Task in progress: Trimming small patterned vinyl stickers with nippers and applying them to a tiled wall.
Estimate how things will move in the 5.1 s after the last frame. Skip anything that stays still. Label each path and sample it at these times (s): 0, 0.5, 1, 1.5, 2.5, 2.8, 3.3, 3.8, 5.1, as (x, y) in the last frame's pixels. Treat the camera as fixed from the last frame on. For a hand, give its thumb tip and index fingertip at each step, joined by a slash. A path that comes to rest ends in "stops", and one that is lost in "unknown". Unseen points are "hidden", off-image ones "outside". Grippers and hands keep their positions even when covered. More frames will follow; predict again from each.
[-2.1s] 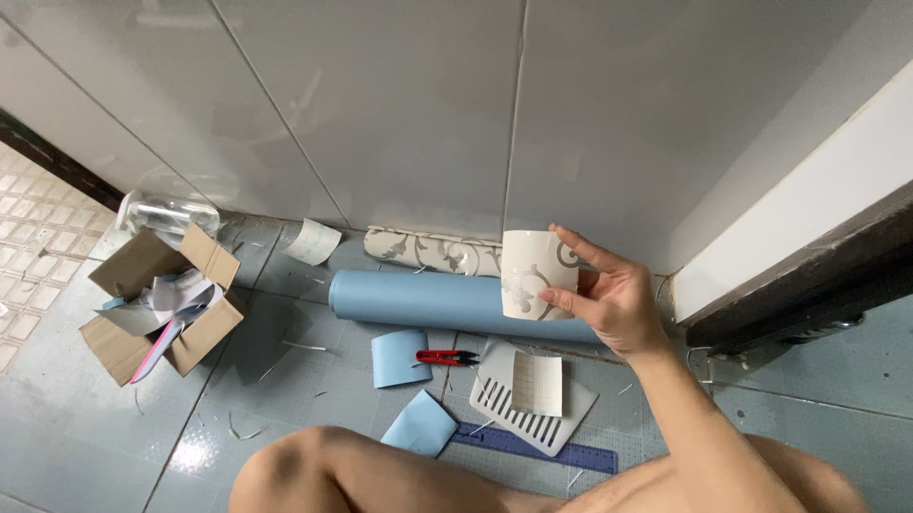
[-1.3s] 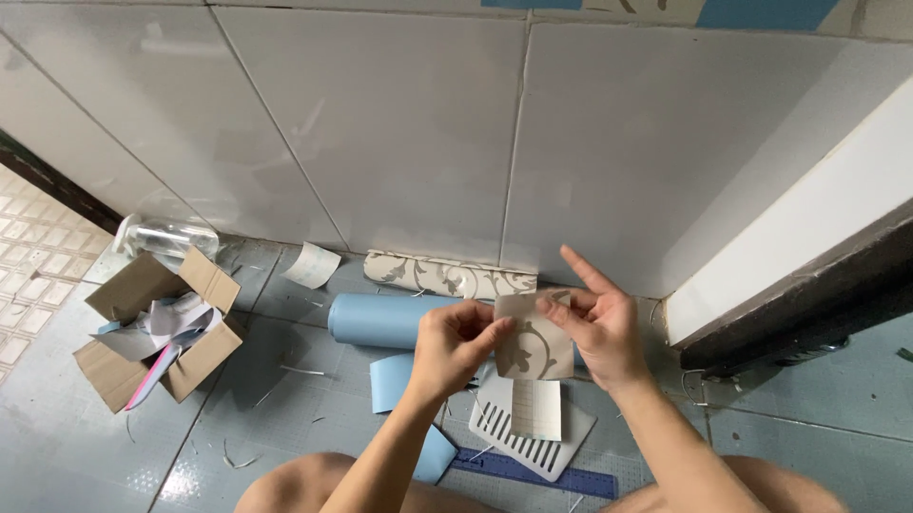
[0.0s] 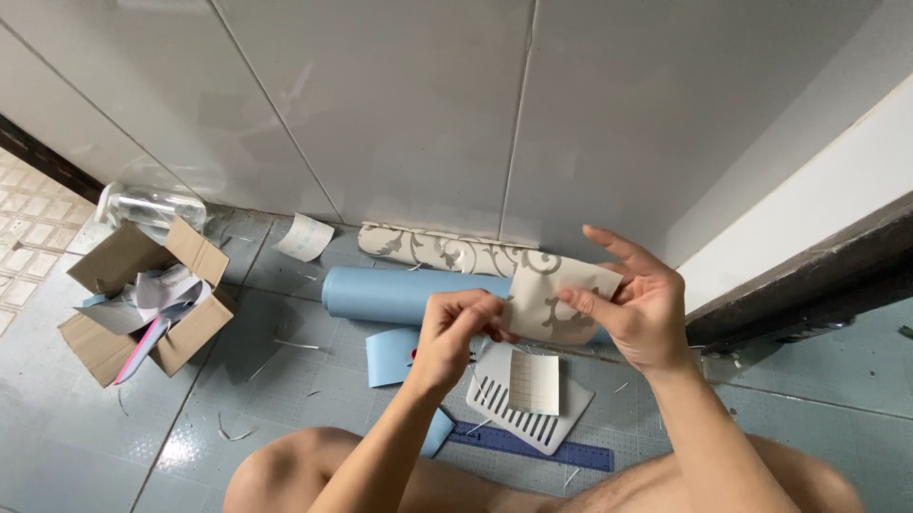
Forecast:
cream floral vinyl sticker square: (561, 298) (556, 295) (565, 288) (555, 290) (531, 329) (544, 295) (575, 275) (620, 246) (610, 253)
red-handled nippers: (417, 353) (417, 353) (417, 353) (417, 353) (417, 353) (417, 353) (417, 353) (470, 347) (529, 288)
left hand: (499, 300)/(509, 325) (503, 294)/(508, 291) (509, 307)/(510, 296) (503, 314)/(505, 303) (479, 294)/(496, 297) (464, 271)/(486, 260) (471, 323)/(469, 314) (461, 363)/(457, 346) (533, 336)/(538, 295)
right hand: (559, 301)/(586, 232) (549, 315)/(554, 274) (561, 313)/(569, 262) (588, 332)/(579, 263) (571, 288)/(534, 252) (532, 331)/(539, 275) (539, 310)/(559, 259) (579, 268)/(613, 230) (573, 291)/(585, 253)

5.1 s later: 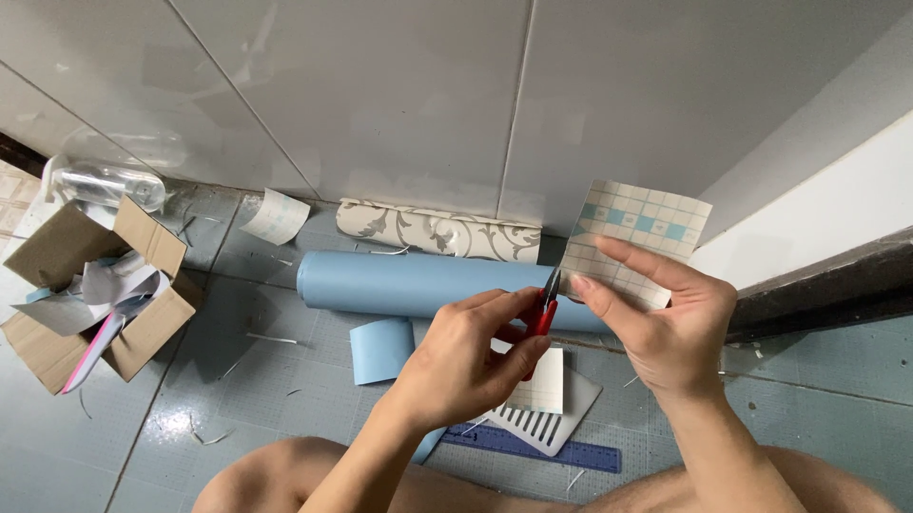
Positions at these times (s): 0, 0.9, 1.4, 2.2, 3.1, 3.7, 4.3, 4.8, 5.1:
cream floral vinyl sticker square: (632, 245) (625, 244) (621, 246) (611, 250) (600, 256) (574, 269) (543, 265) (538, 330) (537, 307)
red-handled nippers: (544, 313) (543, 316) (540, 312) (535, 304) (526, 299) (449, 273) (449, 290) (439, 303) (449, 321)
left hand: (540, 345)/(545, 295) (535, 341)/(544, 294) (536, 339)/(542, 291) (531, 328)/(535, 280) (528, 316)/(525, 267) (454, 274)/(477, 250) (494, 298)/(484, 302) (487, 309)/(487, 294) (487, 309)/(500, 307)
right hand: (586, 290)/(602, 245) (582, 290)/(596, 246) (578, 291)/(592, 246) (567, 294)/(578, 250) (549, 296)/(565, 255) (537, 311)/(547, 264) (573, 289)/(590, 237) (647, 238)/(531, 254) (566, 312)/(571, 214)

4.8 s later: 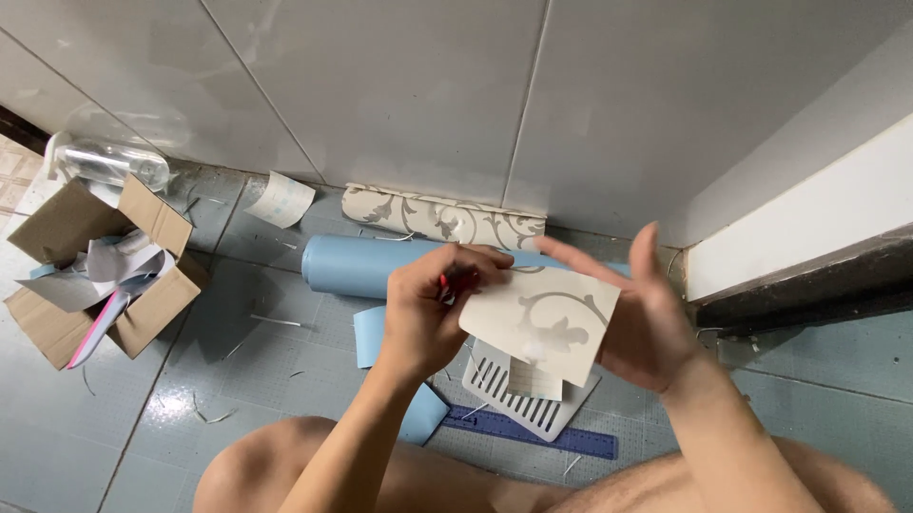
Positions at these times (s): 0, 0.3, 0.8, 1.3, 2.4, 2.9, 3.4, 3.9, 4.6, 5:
cream floral vinyl sticker square: (544, 319) (543, 297) (578, 275) (611, 259) (578, 289) (572, 279) (608, 250) (617, 249) stops
red-handled nippers: (455, 284) (466, 302) (466, 291) (502, 291) (444, 288) (455, 305) (499, 297) (536, 295) stops
left hand: (493, 297)/(494, 282) (493, 297)/(507, 295) (525, 276)/(522, 269) (529, 288)/(546, 280) (517, 303)/(513, 265) (506, 281)/(516, 294) (515, 318)/(531, 269) (550, 307)/(560, 292) (557, 304)/(555, 296) (557, 303)/(555, 294)
right hand: (656, 229)/(538, 244) (572, 301)/(579, 205) (554, 300)/(566, 255) (595, 274)/(614, 230) (584, 300)/(588, 226) (664, 235)/(578, 216) (616, 279)/(625, 230) (602, 267)/(625, 220) stops

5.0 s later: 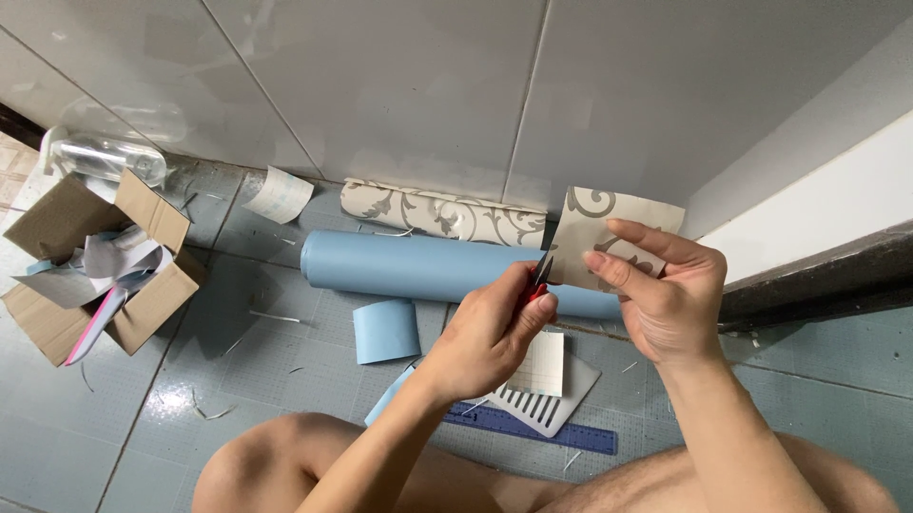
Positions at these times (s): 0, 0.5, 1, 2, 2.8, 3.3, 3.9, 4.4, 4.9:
cream floral vinyl sticker square: (615, 242) (615, 242) (610, 241) (603, 247) (593, 254) (596, 254) (592, 259) (588, 260) (582, 264)
red-handled nippers: (536, 288) (535, 286) (534, 283) (528, 277) (516, 262) (523, 268) (525, 267) (520, 264) (518, 260)
left hand: (555, 298)/(553, 290) (550, 292)/(554, 292) (549, 288)/(554, 287) (539, 282)/(544, 286) (527, 271)/(535, 251) (532, 275)/(542, 255) (533, 273)/(536, 257) (528, 272)/(537, 258) (529, 267)/(536, 255)
right hand: (595, 264)/(620, 221) (598, 264)/(621, 225) (595, 266)/(616, 227) (583, 272)/(602, 239) (577, 277)/(594, 247) (580, 278)/(600, 242) (571, 280)/(589, 250) (570, 281)/(587, 253) (565, 280)/(580, 254)

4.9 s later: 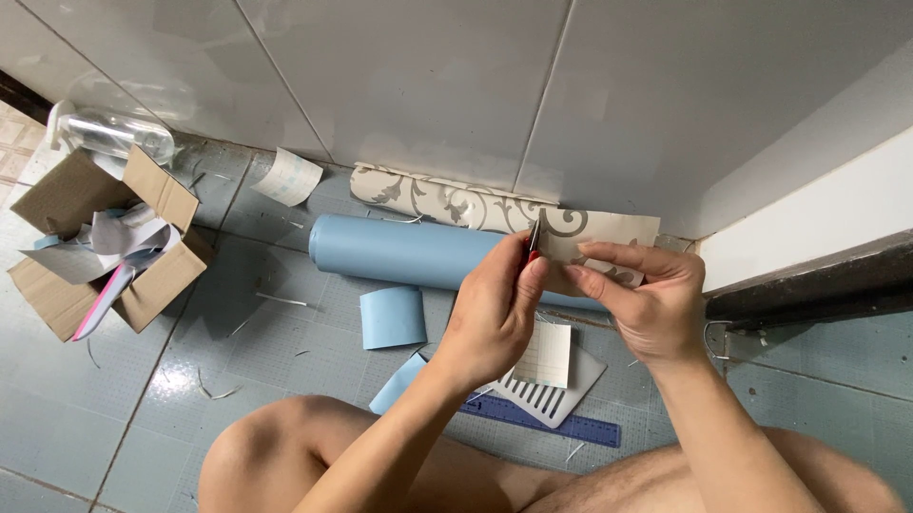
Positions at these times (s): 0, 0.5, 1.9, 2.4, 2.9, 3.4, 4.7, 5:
cream floral vinyl sticker square: (595, 256) (592, 258) (581, 262) (576, 262) (564, 262) (563, 275) outside outside
red-handled nippers: (532, 251) (531, 250) (521, 244) (513, 243) (465, 256) (480, 279) outside outside
left hand: (545, 257)/(551, 246) (539, 255)/(549, 250) (531, 247)/(545, 242) (520, 243)/(539, 246) (532, 257)/(513, 263) (534, 296)/(528, 288) unknown
right hand: (577, 273)/(594, 247) (570, 275)/(588, 250) (559, 281)/(573, 256) (556, 282)/(568, 257) (563, 288)/(577, 227) (594, 262)/(631, 184) outside outside

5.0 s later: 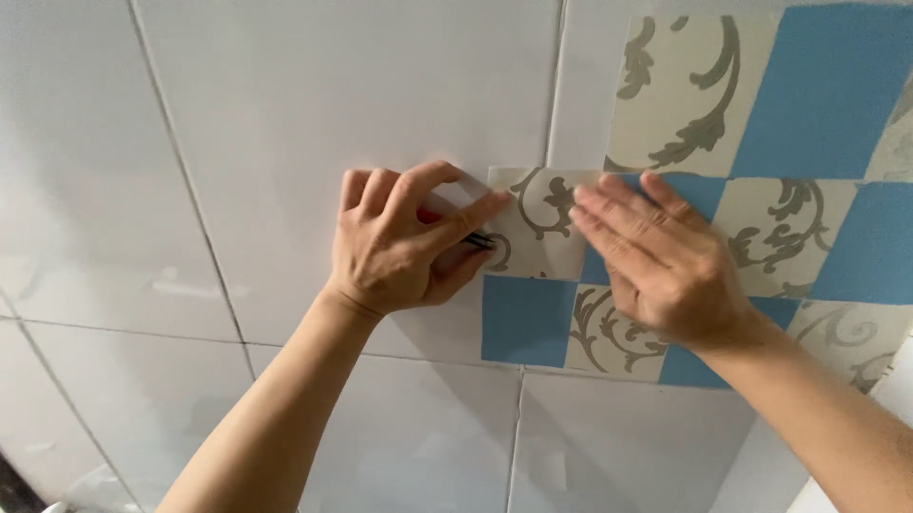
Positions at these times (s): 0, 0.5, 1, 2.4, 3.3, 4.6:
red-handled nippers: (464, 234) (459, 242) (460, 239) (461, 247) (463, 251) (469, 253)
left hand: (492, 230)/(505, 192) (503, 245)/(505, 196) (495, 237)/(504, 194) (507, 252)/(504, 198) (513, 255)/(509, 195) (516, 248)/(512, 192)
right hand: (598, 229)/(575, 216) (580, 248)/(580, 217) (579, 262)/(573, 242) (568, 264)/(570, 232) (564, 270)/(559, 247) (579, 248)/(574, 235)

